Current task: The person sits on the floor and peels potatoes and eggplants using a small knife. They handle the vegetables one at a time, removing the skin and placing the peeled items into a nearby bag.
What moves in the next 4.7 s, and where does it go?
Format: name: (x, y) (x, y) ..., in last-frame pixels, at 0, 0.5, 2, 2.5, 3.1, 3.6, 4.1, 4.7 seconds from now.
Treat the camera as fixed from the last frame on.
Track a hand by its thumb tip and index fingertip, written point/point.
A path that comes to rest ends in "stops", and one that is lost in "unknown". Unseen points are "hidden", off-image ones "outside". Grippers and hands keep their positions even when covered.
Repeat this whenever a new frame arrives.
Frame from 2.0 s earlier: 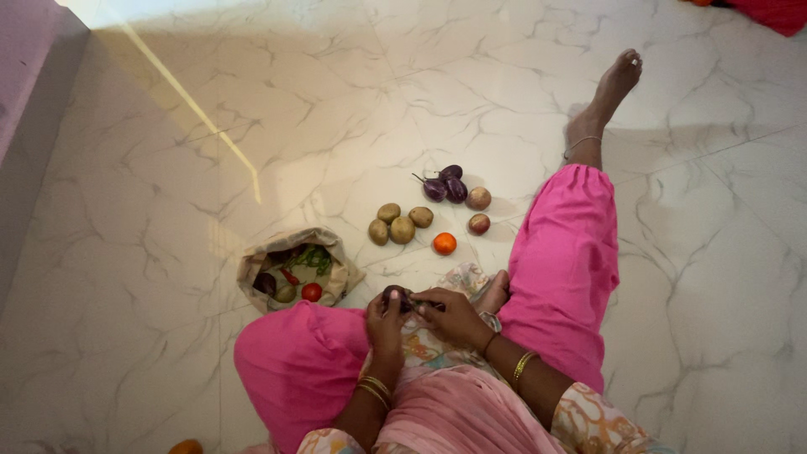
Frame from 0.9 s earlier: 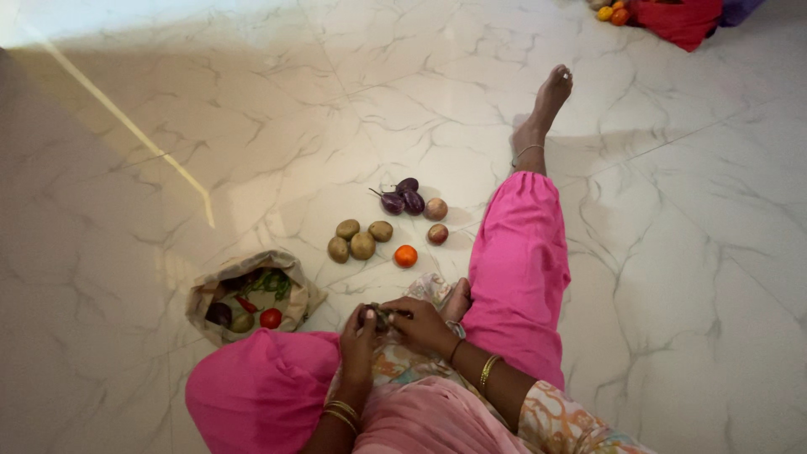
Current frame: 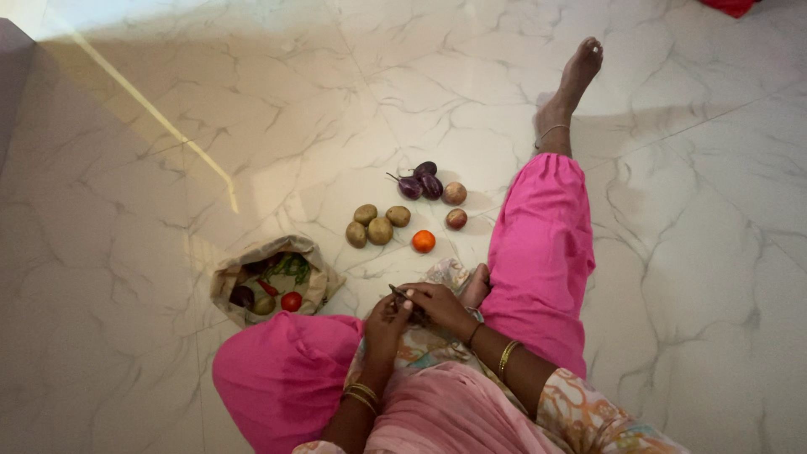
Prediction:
small purple eggplant: (400, 306) (382, 302) (387, 303) (402, 303) (393, 301) (381, 302) (390, 300) (398, 304)
left hand: (409, 303)/(405, 293) (379, 300)/(376, 289) (384, 298)/(378, 293) (402, 302)/(401, 296) (393, 298)/(397, 296) (388, 297)/(381, 291) (395, 301)/(382, 294) (396, 302)/(388, 293)
right hand: (408, 294)/(398, 292) (407, 310)/(399, 299) (407, 304)/(399, 293) (415, 296)/(404, 288) (415, 301)/(406, 293) (414, 308)/(405, 301) (413, 303)/(402, 293) (418, 302)/(406, 291)

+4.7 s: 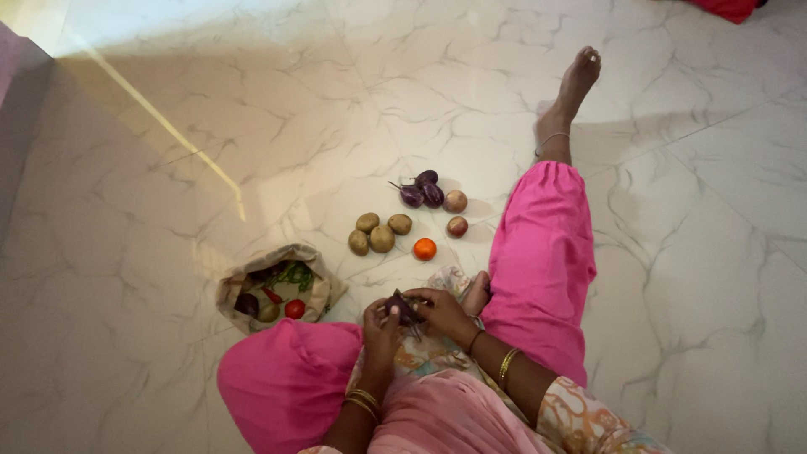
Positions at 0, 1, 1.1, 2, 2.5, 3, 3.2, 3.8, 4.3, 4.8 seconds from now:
small purple eggplant: (397, 309) (398, 302) (400, 303) (386, 291) (388, 287) (381, 184) (391, 163) (405, 174) stops
green checked cloth: (411, 306) (407, 295) (409, 297) (402, 293) (410, 289) (431, 275) (436, 276) (437, 278) (428, 292) (426, 298)
left hand: (395, 307)/(388, 299) (399, 308)/(390, 288) (406, 312)/(394, 293) (391, 294)/(387, 282) (391, 291)/(381, 276) (392, 185)/(374, 174) (400, 161)/(386, 159) (392, 148)/(385, 147) (252, 252)/(259, 254) (253, 275)/(245, 260)
right hand: (416, 307)/(405, 296) (416, 304)/(408, 290) (417, 306)/(408, 291) (402, 300)/(399, 287) (418, 294)/(412, 282) (446, 271)/(439, 263) (451, 273)/(443, 267) (453, 273)/(447, 269) (439, 285)/(430, 279) (437, 289)/(428, 283)

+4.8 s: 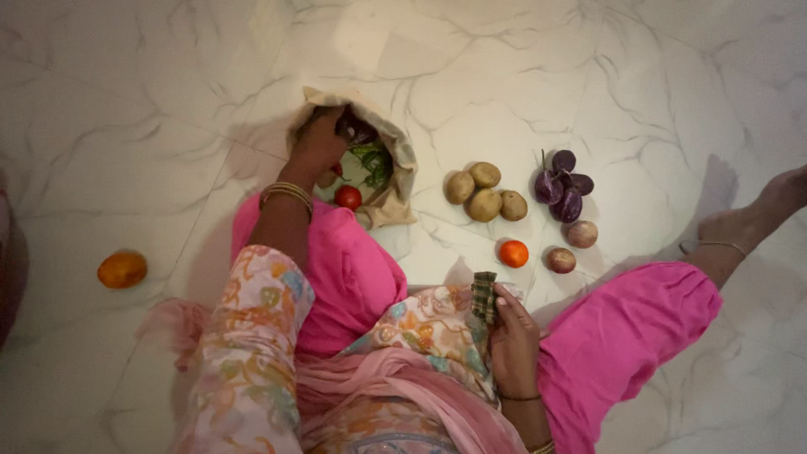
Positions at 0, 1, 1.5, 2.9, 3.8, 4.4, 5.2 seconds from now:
small purple eggplant: (357, 129) (347, 134) (460, 160) (438, 270) (450, 274) (448, 269) (439, 266)
green checked cloth: (484, 298) (472, 301) (475, 289) (462, 276) stops
left hand: (343, 134)/(345, 110) (366, 146)/(340, 113) (471, 160)/(470, 137) (444, 269)/(446, 259) (452, 281)/(454, 262) (450, 271)/(451, 252) (443, 265)/(444, 252)
right hand: (503, 302)/(496, 286) (490, 302)/(483, 286) (486, 292)/(479, 278) (460, 296)/(462, 273) (468, 289)/(463, 267) (471, 286)/(468, 268) (464, 285)/(463, 270)

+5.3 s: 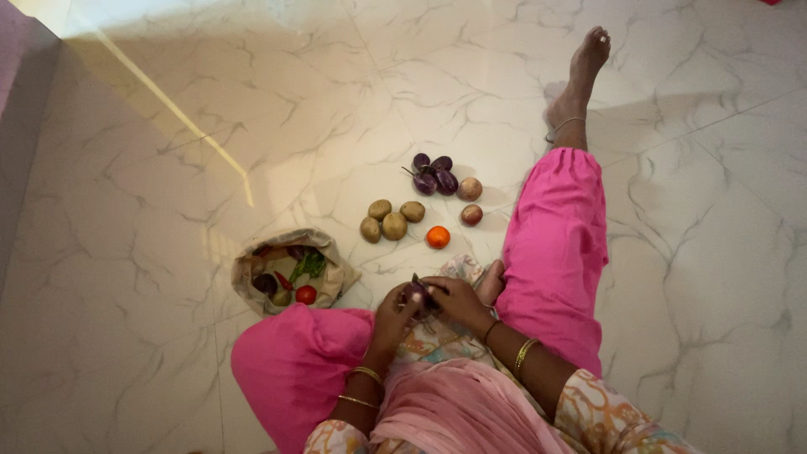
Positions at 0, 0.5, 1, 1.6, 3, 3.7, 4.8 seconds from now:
small purple eggplant: (419, 295) (401, 289) (398, 286) (420, 295) (414, 302) (401, 292) (418, 301)
left hand: (417, 296)/(414, 284) (400, 288)/(401, 279) (396, 289)/(389, 277) (415, 298)/(413, 285) (414, 296)/(415, 292) (400, 292)/(397, 281) (418, 296)/(418, 285)

